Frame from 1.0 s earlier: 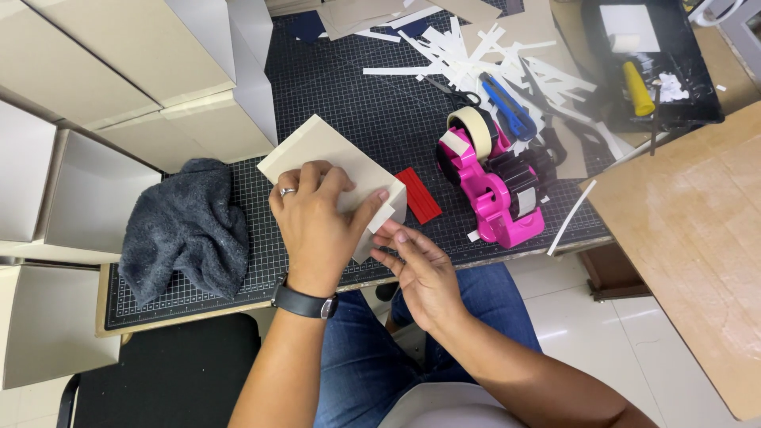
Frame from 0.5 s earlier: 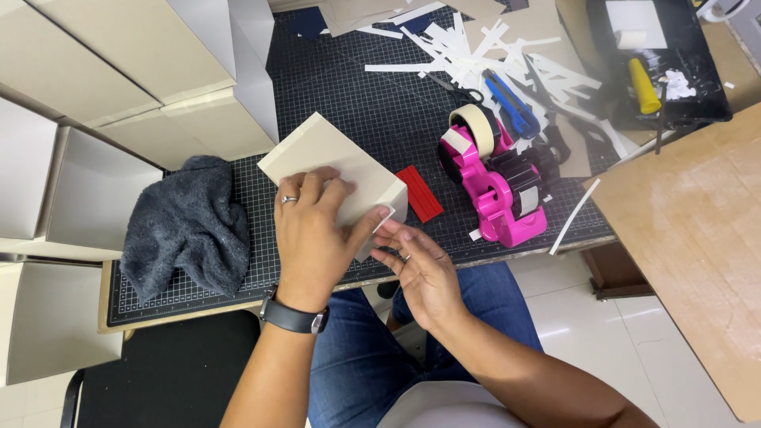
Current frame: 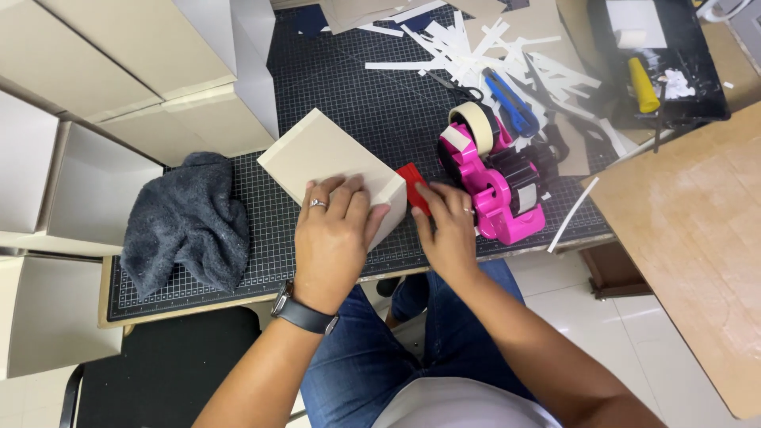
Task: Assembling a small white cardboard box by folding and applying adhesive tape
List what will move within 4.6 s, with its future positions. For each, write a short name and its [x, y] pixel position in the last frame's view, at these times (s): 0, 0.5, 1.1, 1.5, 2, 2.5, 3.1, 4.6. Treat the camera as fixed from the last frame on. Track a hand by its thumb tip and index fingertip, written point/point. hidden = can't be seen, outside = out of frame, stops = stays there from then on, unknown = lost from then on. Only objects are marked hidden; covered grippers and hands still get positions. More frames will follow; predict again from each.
small white cardboard box: [333, 172] [333, 174] [328, 176] [329, 177] [333, 194] [344, 195] [347, 174] [347, 174]
red plastic squeegee: [415, 187] [424, 191] [383, 195] [364, 206] [453, 174] [517, 157] [387, 221] [427, 178]
left hand: [388, 204]/[367, 193] [396, 200]/[369, 197] [369, 245]/[333, 181] [369, 246]/[337, 182] [362, 220]/[399, 149] [360, 242]/[357, 231] [392, 231]/[395, 220] [396, 233]/[398, 227]
right hand: [415, 209]/[416, 184] [434, 215]/[435, 177] [389, 210]/[382, 172] [370, 221]/[363, 186] [453, 172]/[453, 144] [525, 162]/[529, 138] [394, 237]/[386, 204] [428, 191]/[428, 155]

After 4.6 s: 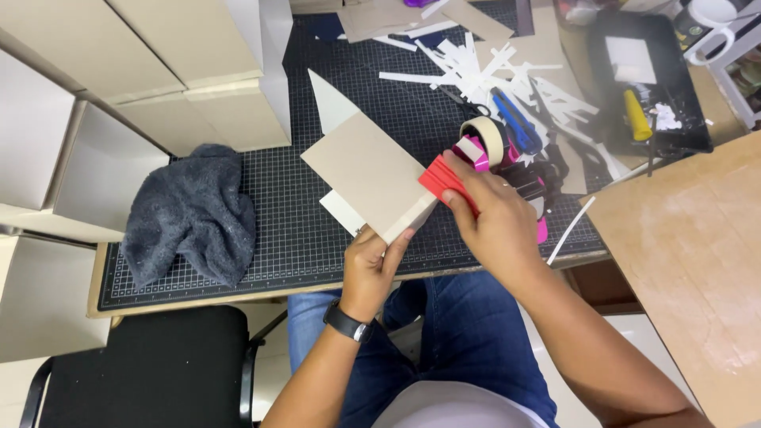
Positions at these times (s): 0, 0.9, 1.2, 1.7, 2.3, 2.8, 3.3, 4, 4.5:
small white cardboard box: [364, 175] [366, 175] [360, 177] [367, 177] [328, 163] [332, 211] [329, 214] [337, 209] [381, 197]
red plastic squeegee: [445, 182] [390, 237] [436, 186] [444, 210] [429, 213] [418, 212] [418, 224] [427, 212] [450, 198]
left hand: [408, 234]/[410, 229] [403, 247]/[402, 244] [410, 234]/[412, 233] [413, 242]/[417, 240] [387, 251]/[390, 240] [385, 261]/[399, 233] [379, 266]/[386, 244] [385, 283]/[385, 269] [412, 301]/[422, 270]
right hand: [444, 194]/[445, 160] [398, 255]/[386, 221] [440, 198]/[438, 162] [452, 227]/[448, 187] [431, 226]/[435, 194] [418, 226]/[421, 197] [414, 229]/[421, 222] [422, 216]/[421, 220] [510, 249]/[515, 226]

